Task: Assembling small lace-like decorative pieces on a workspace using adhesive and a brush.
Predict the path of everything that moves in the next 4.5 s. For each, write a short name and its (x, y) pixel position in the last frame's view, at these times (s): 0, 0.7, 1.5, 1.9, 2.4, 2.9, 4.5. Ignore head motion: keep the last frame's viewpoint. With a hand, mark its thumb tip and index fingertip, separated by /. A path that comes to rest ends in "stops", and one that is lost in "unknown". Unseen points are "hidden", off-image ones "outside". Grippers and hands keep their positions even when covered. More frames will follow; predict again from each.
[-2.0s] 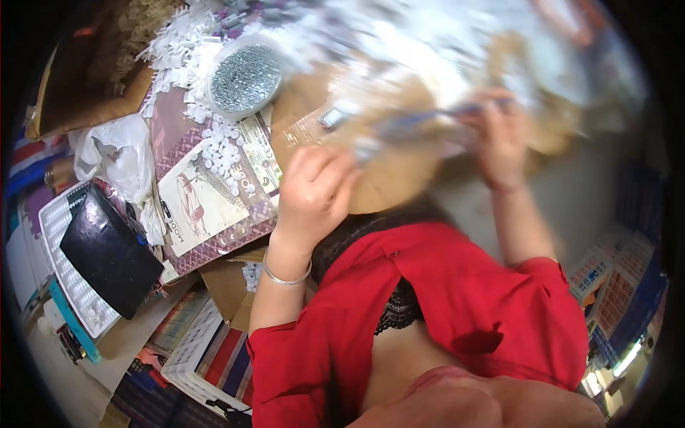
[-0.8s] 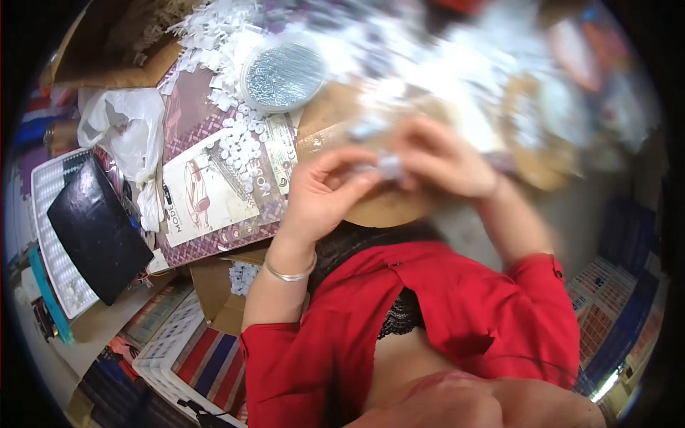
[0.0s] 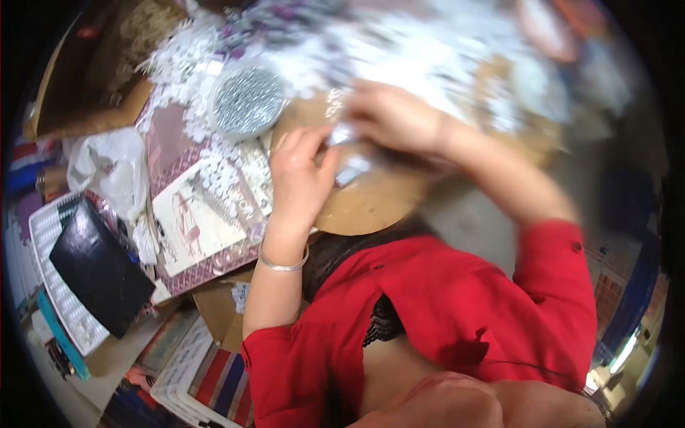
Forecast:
left hand: (335, 148)/(330, 129) (329, 144)/(321, 131) (340, 137)/(337, 121) (333, 103)/(327, 69) (323, 125)/(320, 109) (344, 116)/(340, 101) (243, 99)/(236, 102)
right hand: (354, 137)/(351, 120) (405, 84)/(393, 67) (426, 46)/(422, 32) (477, 45)/(467, 26) (466, 46)/(450, 28) (390, 87)/(372, 65) (352, 132)/(356, 123)

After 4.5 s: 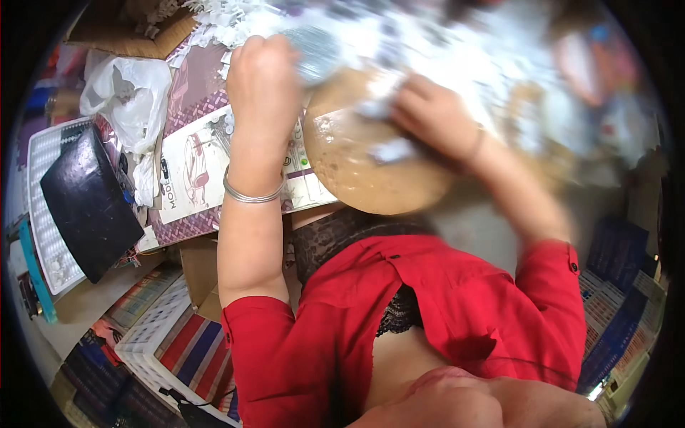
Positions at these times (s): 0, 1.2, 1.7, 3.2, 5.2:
orange cone-shaped bottle: hidden hidden (506, 49) (511, 15) hidden
small gray and white decorative piece: (393, 151) (385, 129) (383, 130) (288, 234) hidden
small gray and white decorative piece: (375, 108) (387, 113) (380, 117) (280, 221) hidden
left hand: (292, 53)/(284, 54) (390, 141)/(378, 97) (392, 142)/(375, 113) (307, 231)/(291, 191) (375, 128)/(371, 111)

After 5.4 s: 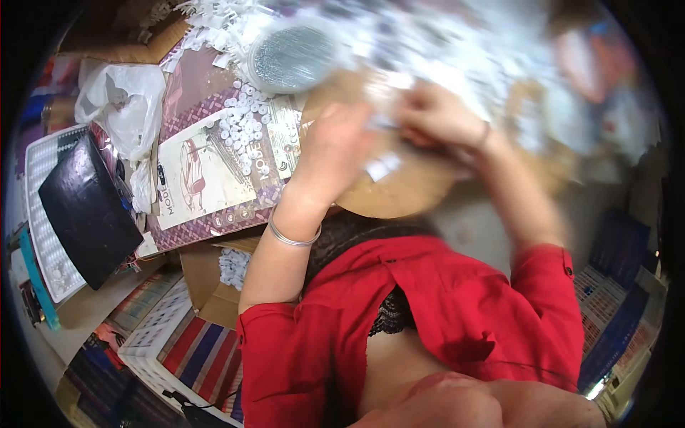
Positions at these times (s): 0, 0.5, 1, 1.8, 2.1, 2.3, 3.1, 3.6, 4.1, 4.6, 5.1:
small gray and white decorative piece: (382, 121) (381, 124) (373, 133) (373, 133) (373, 133) (378, 129) (378, 127) (367, 124) stops
left hand: (370, 133)/(369, 115) (372, 134)/(371, 117) (383, 174)/(377, 156) (373, 173)/(368, 159) (374, 167)/(367, 152) (378, 134)/(369, 118) (375, 135)/(370, 119) (369, 130)/(362, 111) (377, 167)/(374, 150) stops
right hand: (394, 116)/(401, 125) (394, 118)/(404, 124) (392, 101)/(399, 101) (392, 154)/(402, 155) (422, 112)/(425, 110) (447, 62)/(447, 58) (413, 127)/(389, 107) (418, 69)/(418, 61) (403, 144)/(400, 137) (414, 165)/(403, 155) (408, 150)/(403, 146)

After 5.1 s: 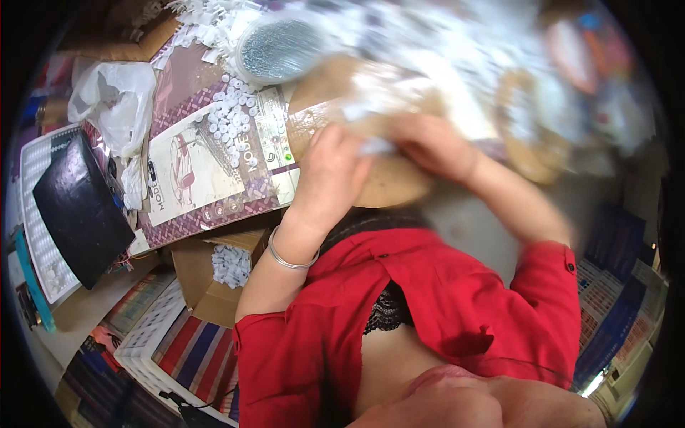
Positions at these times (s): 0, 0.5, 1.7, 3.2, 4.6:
small gray and white decorative piece: (358, 110) (358, 110) hidden (366, 109) (371, 117)
left hand: (367, 156)/(364, 139) (364, 155)/(360, 138) (349, 138)/(353, 118) (362, 124)/(358, 104) (357, 140)/(357, 133)
right hand: (397, 140)/(392, 136) (406, 61)/(404, 51) (354, 91)/(374, 91) (374, 54)/(381, 50) (386, 151)/(381, 134)

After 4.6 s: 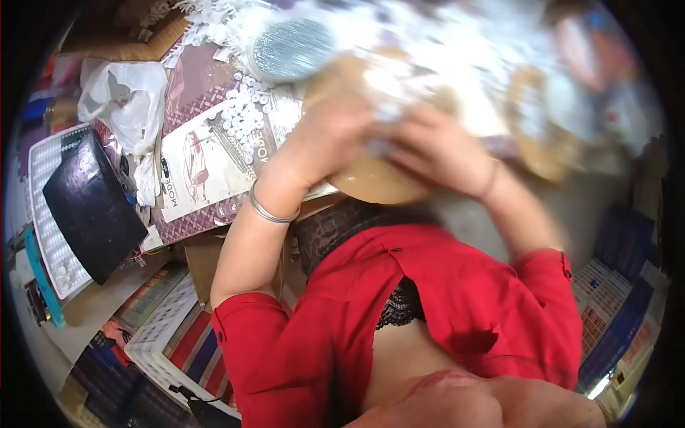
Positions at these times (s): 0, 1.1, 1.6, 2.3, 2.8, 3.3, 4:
thin blue glue brush: hidden hidden (497, 118) (580, 109) hidden hidden hidden
small gray and white decorative piece: (379, 146) (392, 132) (387, 135) (390, 135) stops
left hand: (373, 135)/(373, 128) (373, 138)/(384, 131) (372, 124)/(374, 116) (375, 152)/(380, 137) (379, 145)/(378, 138) (377, 139)/(377, 126) (354, 118)/(352, 96)
right hand: (402, 147)/(397, 131) (580, 146)/(595, 149) (537, 130)/(533, 121) (597, 133)/(603, 133) (551, 144)/(557, 141) (603, 165)/(605, 162) (489, 24)/(493, 15)

